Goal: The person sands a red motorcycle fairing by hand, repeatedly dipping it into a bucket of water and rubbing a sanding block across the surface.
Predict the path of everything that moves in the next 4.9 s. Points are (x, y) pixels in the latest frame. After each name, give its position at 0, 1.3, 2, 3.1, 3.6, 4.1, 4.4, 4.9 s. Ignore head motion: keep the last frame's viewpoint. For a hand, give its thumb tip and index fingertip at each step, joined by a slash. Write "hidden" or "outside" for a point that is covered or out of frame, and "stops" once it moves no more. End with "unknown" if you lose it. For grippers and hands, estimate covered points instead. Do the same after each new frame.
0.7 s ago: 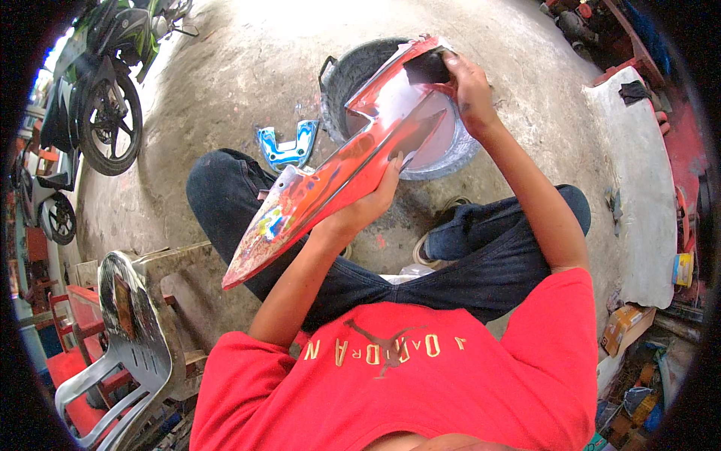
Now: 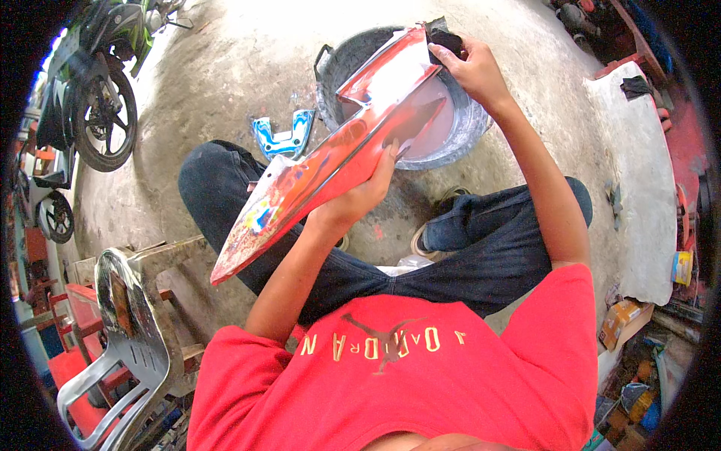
red motorcycle fairing: (353, 142) (352, 137) (341, 145) (386, 124) (386, 121) (395, 123) (393, 127) (388, 134)
black sandpaper piece: (445, 43) (396, 73) (353, 123) (420, 69) hidden hidden hidden hidden
left hand: (392, 145)/(395, 115) (383, 151)/(382, 123) (379, 153)/(375, 130) (413, 145)/(409, 112) (422, 134)/(417, 125) (419, 138)/(419, 139) (418, 138)/(418, 143) (414, 152)/(398, 144)
right hand: (433, 48)/(436, 43) (408, 103)/(387, 77) (394, 124)/(372, 101) (427, 91)/(412, 73) (420, 97)/(407, 84) (425, 104)/(415, 91) (430, 112)/(426, 106) (426, 114)/(431, 102)

